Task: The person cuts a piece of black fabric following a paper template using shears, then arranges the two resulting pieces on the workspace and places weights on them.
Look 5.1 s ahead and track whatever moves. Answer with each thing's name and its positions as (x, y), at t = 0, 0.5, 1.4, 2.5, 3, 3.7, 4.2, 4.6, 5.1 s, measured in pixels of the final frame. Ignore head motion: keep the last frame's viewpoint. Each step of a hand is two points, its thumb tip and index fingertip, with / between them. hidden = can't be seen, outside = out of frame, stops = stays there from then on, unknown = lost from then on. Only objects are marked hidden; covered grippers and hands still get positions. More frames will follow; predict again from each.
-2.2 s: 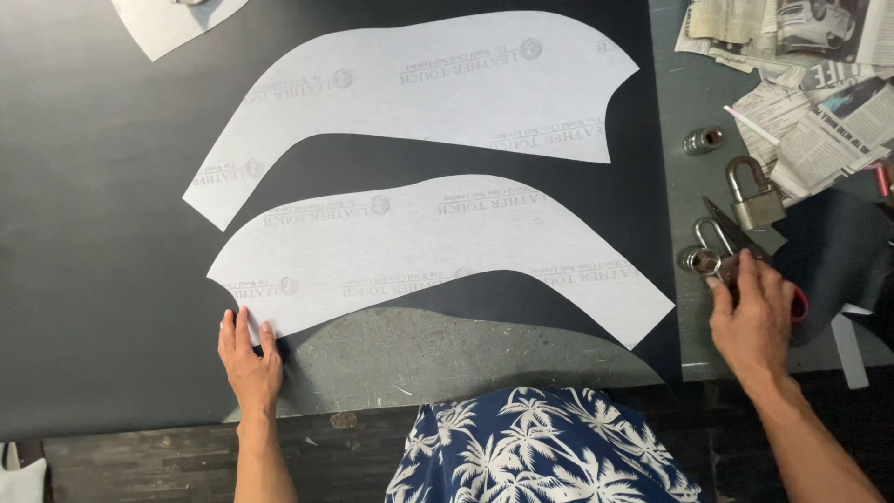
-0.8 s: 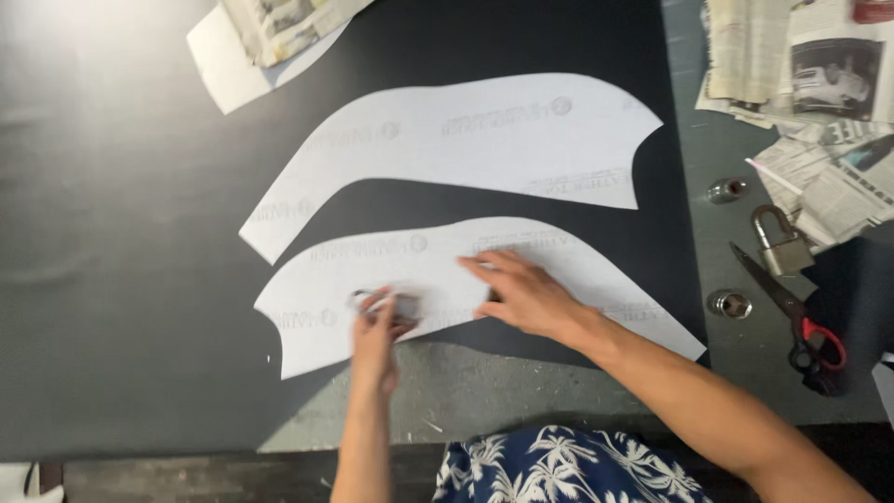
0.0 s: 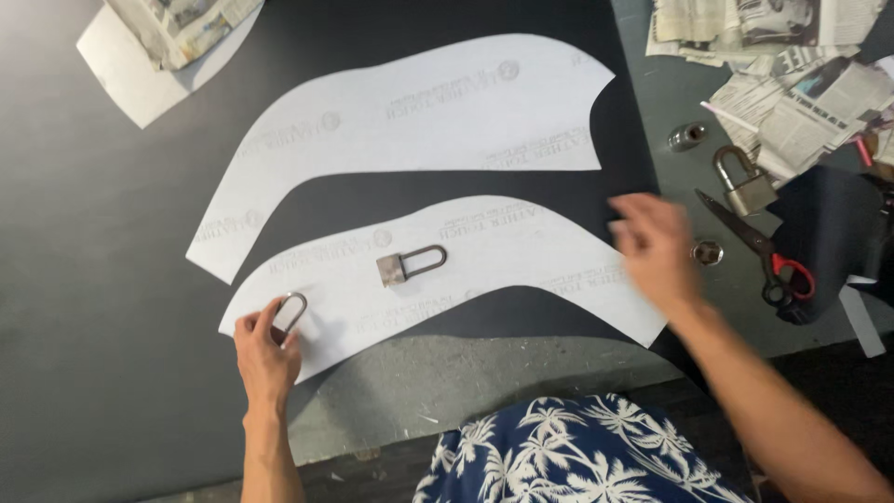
silver long-shackle padlock: (282, 321) (234, 332) stops
large chrome socket: (705, 253) (677, 250) (603, 306) (603, 306) (603, 306) (603, 306) (603, 306) (603, 306) hidden
small chrome socket: (686, 137) (686, 137) (644, 135) (512, 239) stops
shears with red and black handles: (764, 251) (764, 251) (764, 251) (742, 259) (730, 266) (699, 251) (704, 310) (619, 443) (615, 421)
left hand: (294, 337)/(280, 302) (331, 302)/(307, 269) (379, 291)/(357, 266) (384, 268)/(346, 237) (343, 299)/(301, 278) (361, 147)/(335, 111) (435, 198)/(417, 161) (629, 346)/(649, 297) (625, 336)/(651, 316)
right hand: (618, 230)/(614, 208) (667, 266)/(683, 240) (636, 144)/(645, 121) (735, 315)/(763, 292) (738, 328)/(758, 306) (711, 296)/(729, 258) (715, 360)/(732, 311) (597, 490)/(593, 471) (556, 456)/(556, 442)

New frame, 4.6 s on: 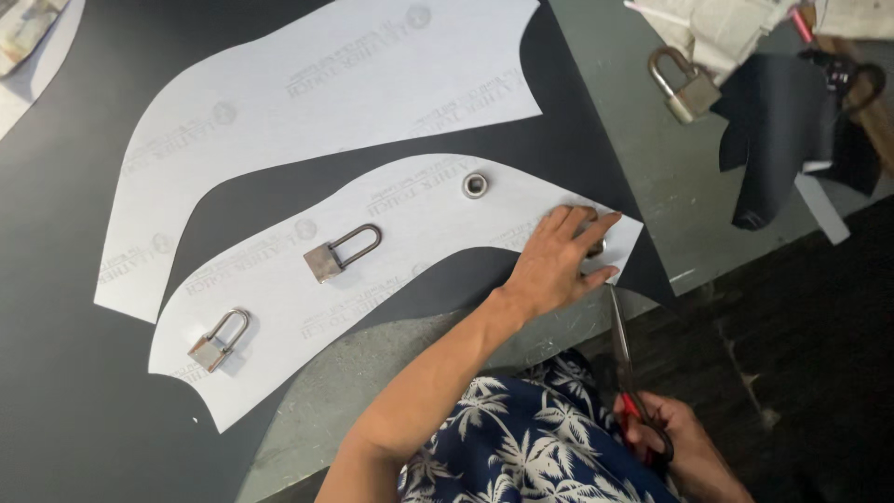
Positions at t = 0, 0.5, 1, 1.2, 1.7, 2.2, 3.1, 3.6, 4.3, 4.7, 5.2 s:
shears with red and black handles: (626, 374) (604, 357) (598, 346) (600, 345) (598, 343) (600, 335) (606, 316) (609, 306) (668, 325) (717, 316) (759, 313)
left hand: (610, 273)/(616, 215) (608, 264)/(629, 236) (603, 262)/(624, 234) (603, 265)/(624, 236) (601, 264)/(621, 235) (598, 256)/(620, 233) (593, 251)/(615, 233) (592, 254)/(615, 231) (591, 258)/(609, 225) (613, 264)/(620, 220) (610, 267)/(650, 224)
right hand: (625, 426)/(619, 409) (576, 403)/(574, 390) (559, 388)/(566, 380) (557, 388)/(566, 380) (553, 386)/(566, 382) (558, 374)/(567, 370) (563, 350)/(569, 349) (568, 338)/(575, 340) (637, 363)/(645, 357) (727, 351)/(719, 341) (793, 362)/(781, 357)

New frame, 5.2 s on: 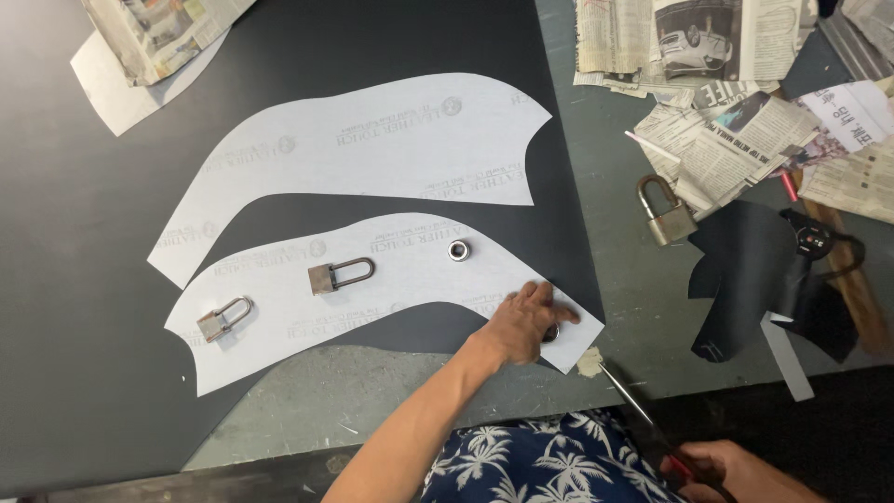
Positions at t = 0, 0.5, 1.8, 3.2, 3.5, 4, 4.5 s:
shears with red and black handles: (654, 430) (643, 428) (651, 427) (634, 416) (637, 417) (638, 414) (627, 410)
left hand: (533, 346)/(578, 319) (546, 350)/(583, 324) (544, 331)/(589, 320) (548, 330)/(591, 317) (551, 329)/(592, 318) (559, 323)/(593, 316) (558, 316)/(589, 316)
right hand: (674, 486)/(670, 479) (669, 489)/(657, 466) (677, 486)/(676, 464) (664, 469)/(646, 451) (663, 473)/(645, 452) (661, 471)/(647, 453) (657, 468)/(646, 447)

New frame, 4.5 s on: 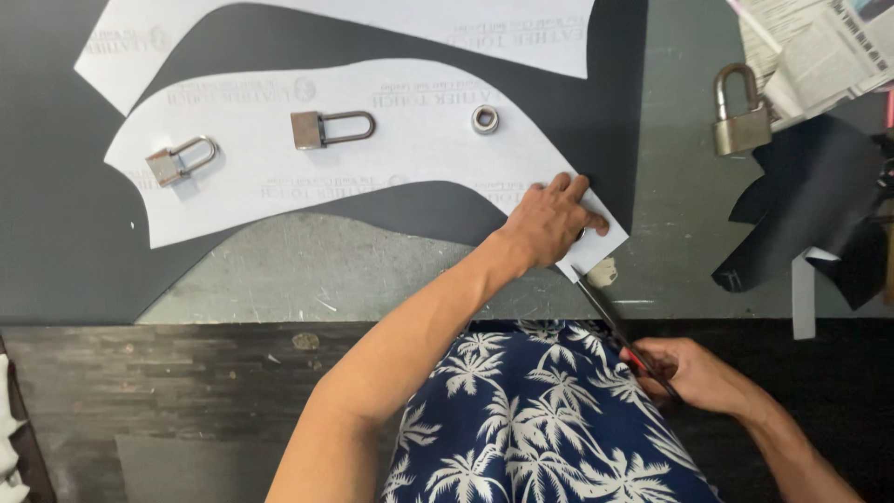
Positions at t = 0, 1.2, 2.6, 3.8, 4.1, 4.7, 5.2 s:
shears with red and black handles: (615, 330) (608, 328) (599, 317) (589, 293) (586, 287) (566, 278) (556, 263)
left hand: (572, 228)/(605, 232) (576, 226)/(609, 230) (632, 252)/(608, 244) (639, 241)/(619, 240) (638, 242)/(617, 240) (498, 244)/(470, 197) (498, 250)/(459, 195)
right hand: (634, 385)/(625, 365) (629, 383)/(629, 375) (607, 367)/(602, 351) (594, 346)/(596, 329) (588, 334)/(588, 317) (579, 335)/(582, 318) (571, 318)/(577, 303)

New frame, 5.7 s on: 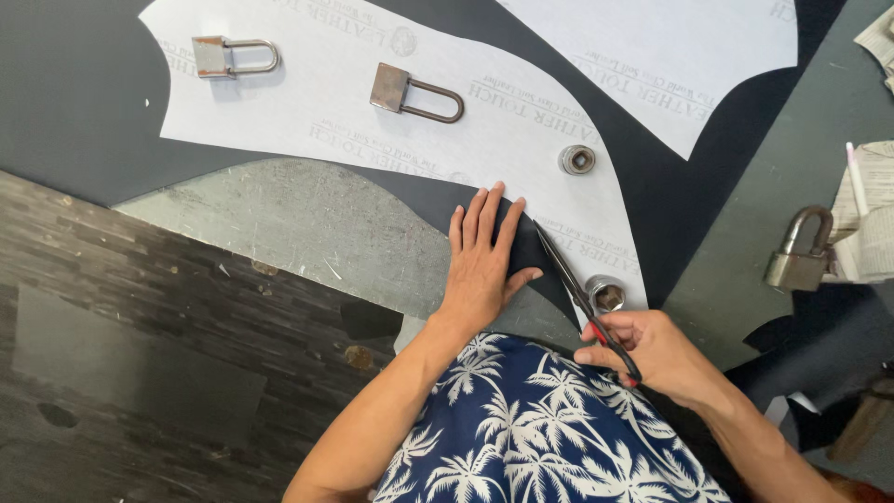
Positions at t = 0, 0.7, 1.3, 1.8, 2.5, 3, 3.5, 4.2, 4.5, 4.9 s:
shears with red and black handles: (580, 298) (588, 276) (594, 256) (592, 223) (561, 183) (536, 171) (517, 163) (489, 155) (468, 151) (442, 148)
left hand: (541, 275)/(519, 200) (543, 273)/(507, 193) (549, 273)/(501, 187) (556, 260)/(496, 182) (554, 247)/(520, 186) (557, 247)/(526, 184) (558, 245)/(526, 185) (562, 243)/(530, 183) (564, 240)/(532, 183) (568, 236)/(537, 179)
right hand: (581, 357)/(585, 347) (595, 334)/(601, 325) (604, 312)/(612, 304) (608, 280)/(611, 270) (593, 238)/(599, 216) (560, 224)/(576, 197) (542, 216)/(563, 188) (512, 202)/(534, 178) (497, 193)/(511, 173) (470, 187)/(486, 165)

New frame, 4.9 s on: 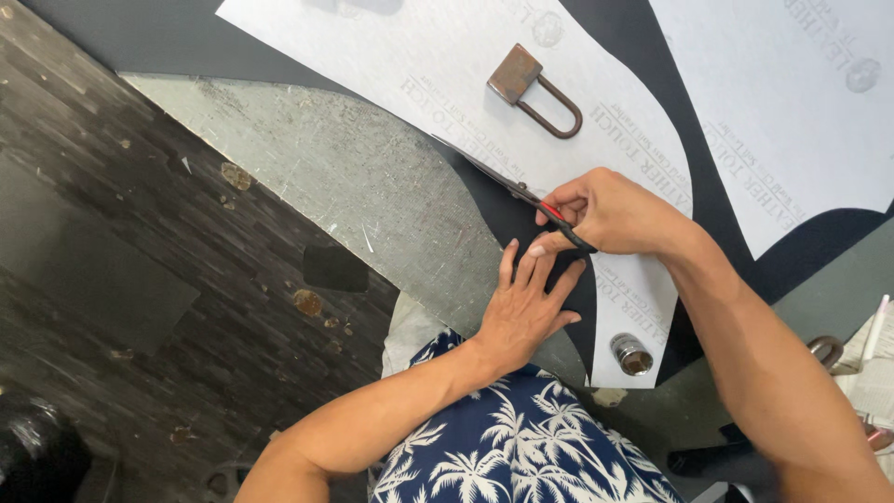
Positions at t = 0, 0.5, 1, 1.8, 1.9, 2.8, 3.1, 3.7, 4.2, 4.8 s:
shears with red and black handles: (520, 191) (499, 176) (473, 157) (439, 136) (440, 141) (452, 153) (451, 150) (440, 149) (427, 148) (415, 149)
left hand: (577, 318)/(581, 260) (579, 320)/(583, 264) (579, 318)/(584, 260) (587, 318)/(588, 258) (583, 320)/(588, 261) (345, 139)/(350, 110) (313, 104)/(314, 72) (315, 118)/(325, 82) (324, 126)/(301, 49) (329, 133)/(293, 35)
right hand: (536, 250)/(548, 227) (511, 238)/(527, 216) (487, 220)/(502, 198) (454, 194)/(471, 169) (455, 197)/(474, 174) (466, 205)/(487, 182) (466, 204)/(485, 183) (454, 204)/(471, 184) (440, 203)/(458, 183) (423, 204)/(441, 183)

